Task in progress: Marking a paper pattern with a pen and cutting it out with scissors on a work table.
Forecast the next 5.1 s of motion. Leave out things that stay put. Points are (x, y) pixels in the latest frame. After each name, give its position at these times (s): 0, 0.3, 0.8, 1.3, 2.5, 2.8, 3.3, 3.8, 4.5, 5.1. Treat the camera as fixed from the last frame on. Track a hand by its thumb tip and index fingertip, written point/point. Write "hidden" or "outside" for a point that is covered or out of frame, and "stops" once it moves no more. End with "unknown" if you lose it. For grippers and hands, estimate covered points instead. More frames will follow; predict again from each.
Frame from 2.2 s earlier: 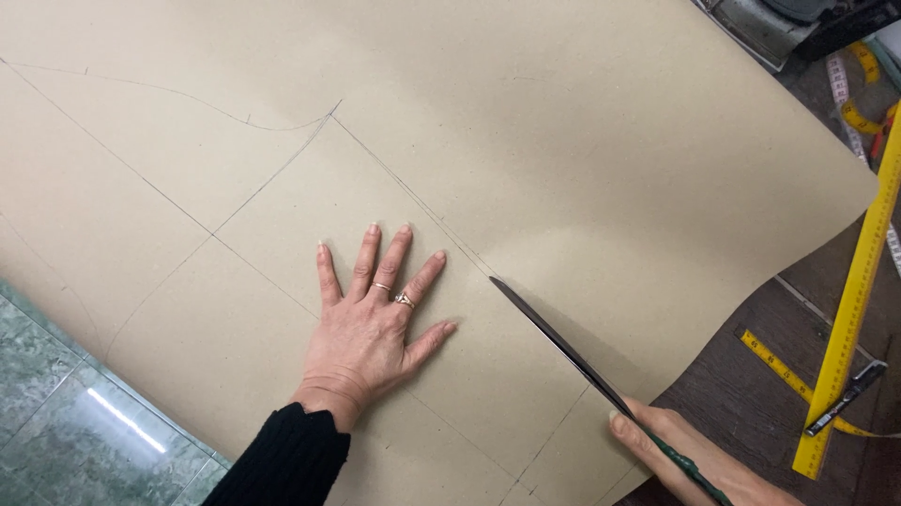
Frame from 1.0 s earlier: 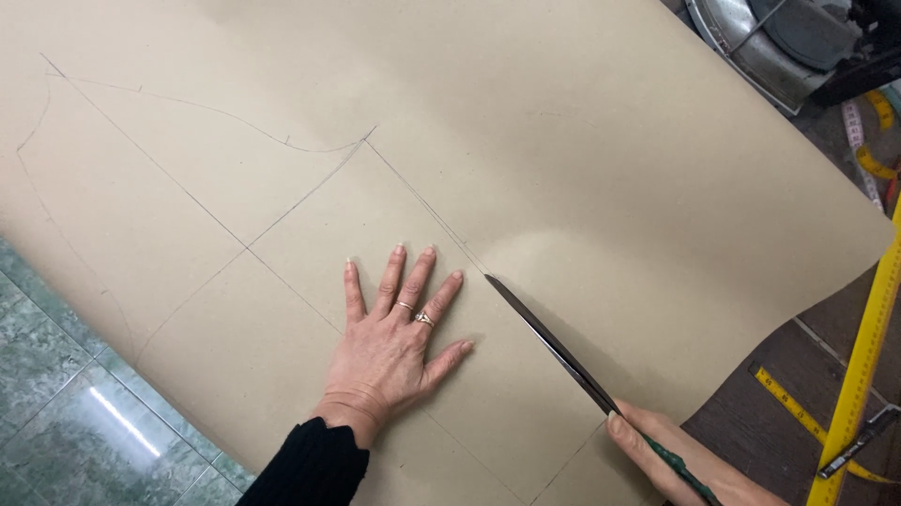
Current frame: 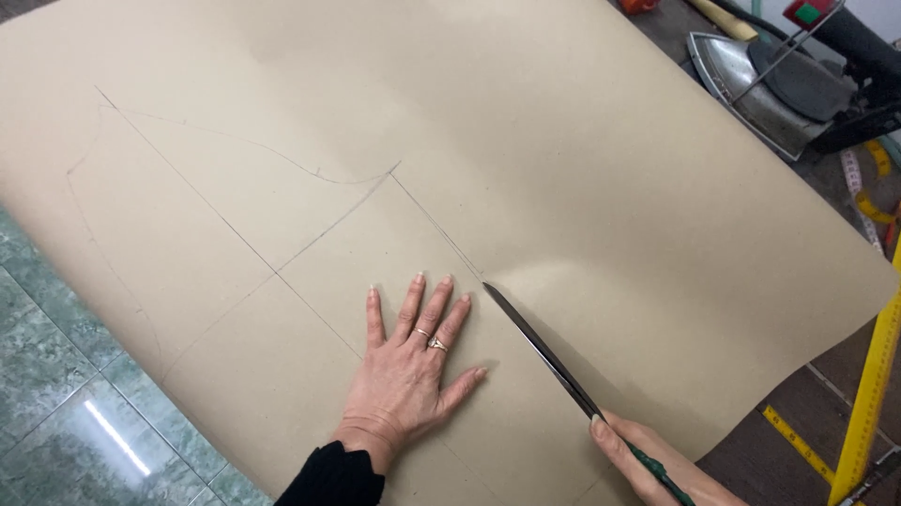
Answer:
large green-handled scissors: (586, 403) (580, 399) (581, 403) (606, 464) (589, 441) (587, 441) (564, 421) (565, 420) (545, 396) (530, 380)
large brown pattern paper sheet: (450, 242) (450, 242) (450, 242) (439, 282) (420, 260) stops
left hand: (486, 372)/(468, 295) (485, 373)/(466, 297) (487, 376)/(467, 299) (472, 415)/(476, 369) (442, 344)/(444, 280) (441, 344)/(445, 283) (442, 345)/(427, 271) (442, 345)/(428, 274) (442, 341)/(411, 268) (441, 340)/(411, 269)
right hand: (595, 427)/(595, 409) (585, 419)/(601, 447) (582, 421)/(542, 418) (608, 486)/(575, 467) (585, 462)/(575, 465) (584, 463)/(583, 478) (567, 444)/(589, 477) (564, 443)/(582, 465) (543, 413)/(573, 441) (526, 398)/(545, 433)

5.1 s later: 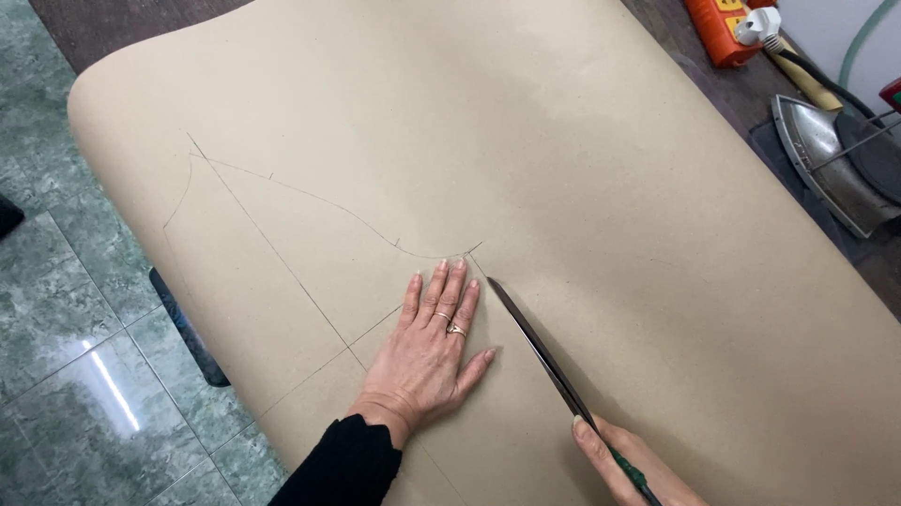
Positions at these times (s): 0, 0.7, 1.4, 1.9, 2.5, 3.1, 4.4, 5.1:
large green-handled scissors: (576, 406) (571, 397) (570, 393) (567, 382) (565, 376) (581, 392) (589, 373) (553, 408)
large brown pattern paper sheet: (481, 264) (481, 264) (481, 264) (481, 264) (481, 264) (481, 264) (456, 254) (416, 235)
left hand: (496, 353)/(478, 279) (497, 355)/(475, 279) (498, 355)/(475, 279) (502, 354)/(477, 277) (503, 356)/(479, 279) (448, 361)/(453, 320) (190, 330)/(151, 273) (126, 307)/(41, 259)
right hand: (573, 424)/(584, 462) (571, 411)/(598, 450) (562, 406)/(573, 441) (555, 391)/(579, 419) (553, 385)/(572, 415) (561, 411)/(558, 419) (567, 412)/(572, 402) (530, 431)/(524, 406)

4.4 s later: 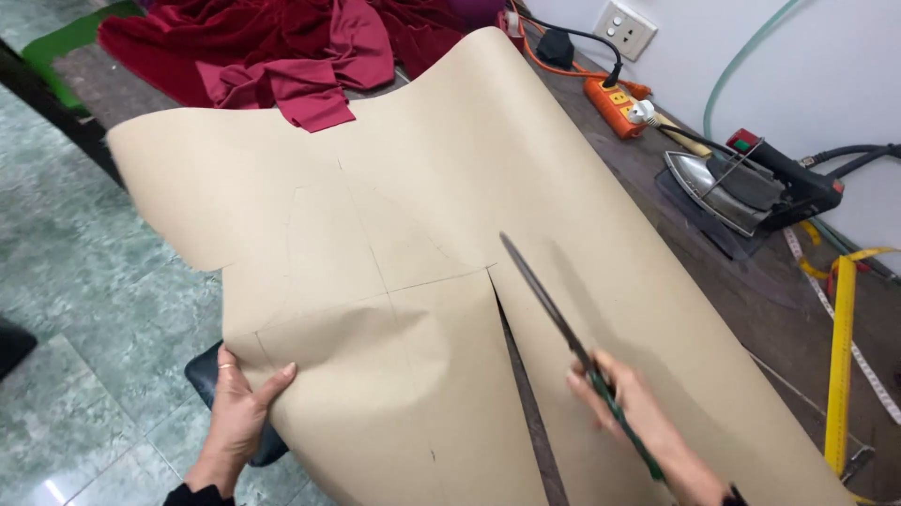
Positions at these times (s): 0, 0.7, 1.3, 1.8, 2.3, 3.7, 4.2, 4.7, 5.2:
large green-handled scissors: (577, 349) (559, 384) (550, 370) (554, 363) (558, 359) (538, 325) (544, 301) (548, 299) (553, 303)
large brown pattern paper sheet: (465, 288) (432, 281) stops
left hand: (290, 369)/(252, 333) (225, 367)/(164, 338) (381, 295)/(382, 283) (417, 344)/(452, 316) (421, 352)/(460, 334) (422, 319)/(396, 284) stops
right hand: (569, 378)/(571, 373) (546, 402)/(538, 390) (560, 367)/(561, 409) (565, 357)/(567, 406) (569, 352)/(571, 399) (544, 320)/(559, 358) (552, 303)/(570, 325) (556, 304)/(547, 325) (560, 314)/(581, 319)

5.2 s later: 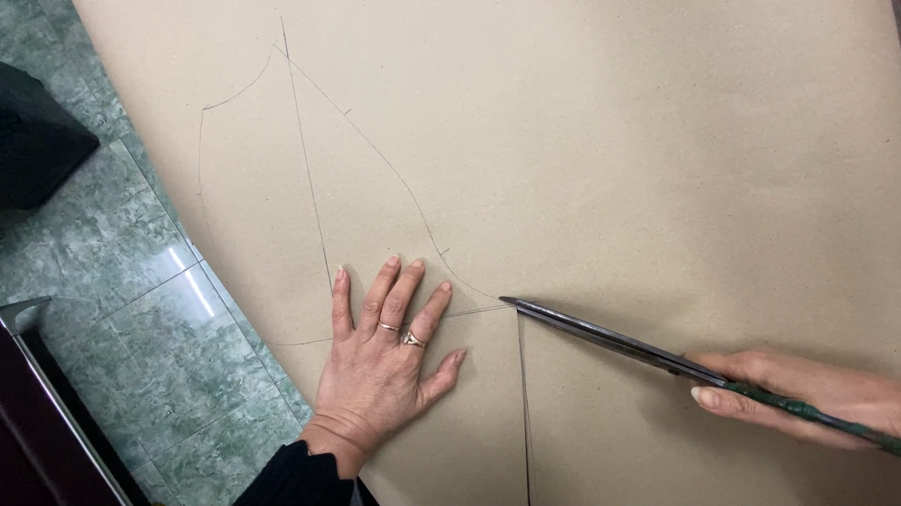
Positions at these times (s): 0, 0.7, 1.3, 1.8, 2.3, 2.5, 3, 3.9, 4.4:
large green-handled scissors: (686, 368) (689, 361) (679, 360) (677, 359) (669, 363) (668, 363) (663, 369) (655, 367) (648, 368)
right hand: (690, 397)/(721, 415) (694, 390)/(739, 394) (688, 391)/(719, 401) (687, 389)/(729, 392) (675, 390)/(723, 398) (672, 391)/(716, 401) (669, 396)/(709, 409) (672, 388)/(653, 383) (664, 391)/(654, 413)

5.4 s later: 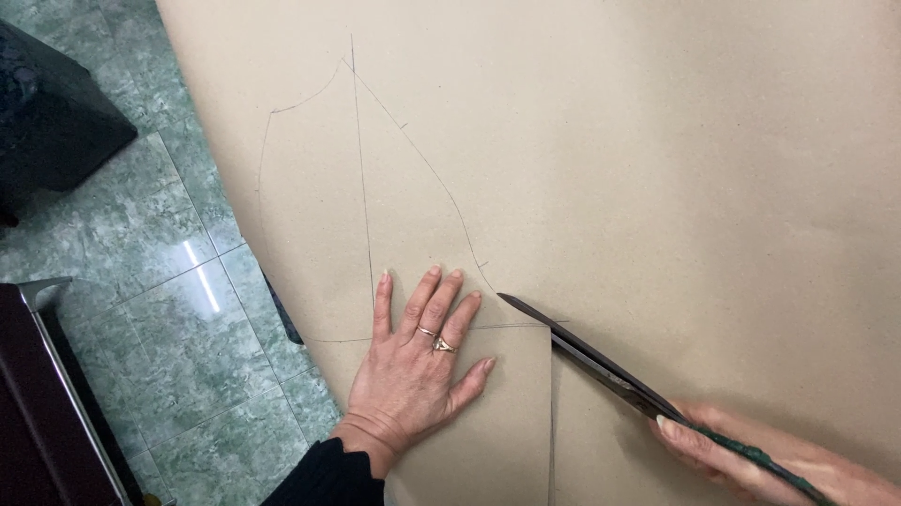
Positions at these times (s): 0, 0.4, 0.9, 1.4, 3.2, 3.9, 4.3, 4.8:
large green-handled scissors: (650, 403) (647, 405) (634, 403) (628, 411) (680, 477) stops
black pen: hidden hidden hidden hidden hidden (530, 394) (533, 343) (596, 359)
black and blue pen cap: hidden hidden hidden hidden hidden (476, 370) (477, 371) (493, 391)
left hand: (492, 361)/(478, 295) (493, 359)/(478, 293) (496, 355)/(480, 288) (493, 356)/(477, 292) (444, 327)/(449, 278) (481, 383)/(480, 366) (483, 388)/(474, 375) (493, 407)/(477, 390)
right hand: (721, 424)/(665, 420) outside/(661, 435) (679, 432)/(662, 421) (643, 461)/(653, 459) outside (520, 389)/(518, 398) (505, 323)/(493, 367) (620, 327)/(562, 369)

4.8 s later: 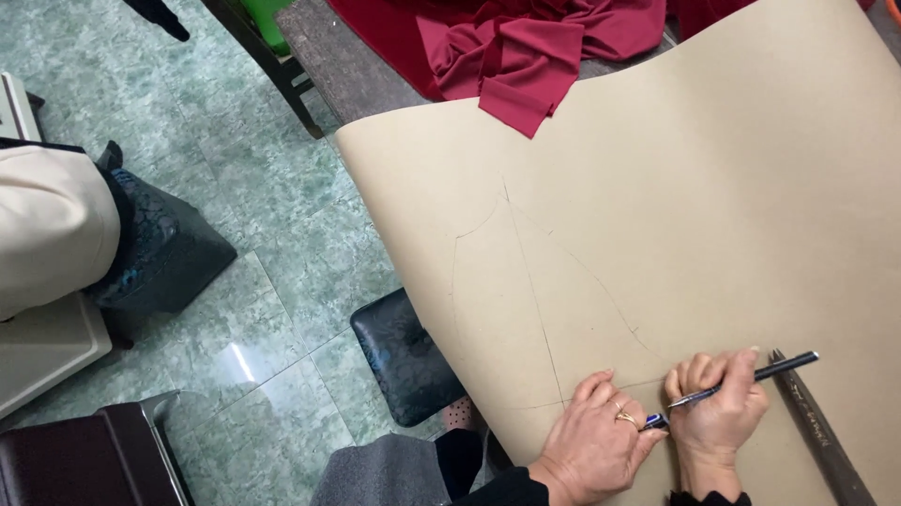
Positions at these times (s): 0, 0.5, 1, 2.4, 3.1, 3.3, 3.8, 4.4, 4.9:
large brown pattern paper sheet: (662, 281) (662, 281) (673, 252) (579, 207) stops
black pen: (746, 378) (765, 375) (779, 363) (547, 285) (541, 285) (547, 286) (558, 291) (545, 350) (546, 345)
black and blue pen cap: (653, 422) (501, 238) (378, 249) (500, 176) (501, 175) (501, 175) (498, 173) stops
left hand: (662, 434)/(633, 425) (489, 252)/(502, 251) (393, 234)/(411, 240) (498, 182)/(493, 166) (498, 181)/(492, 166) (499, 181)/(493, 165) (499, 182)/(491, 165) (504, 177)/(490, 166) (504, 175)/(490, 164)
right hand: (760, 348)/(716, 392) (780, 356)/(713, 361) (796, 342)/(724, 349) (519, 269)/(514, 266) (510, 270)/(504, 269) (517, 271)/(509, 270) (526, 280)/(520, 278) (512, 329)/(509, 337) (512, 325)/(511, 332)

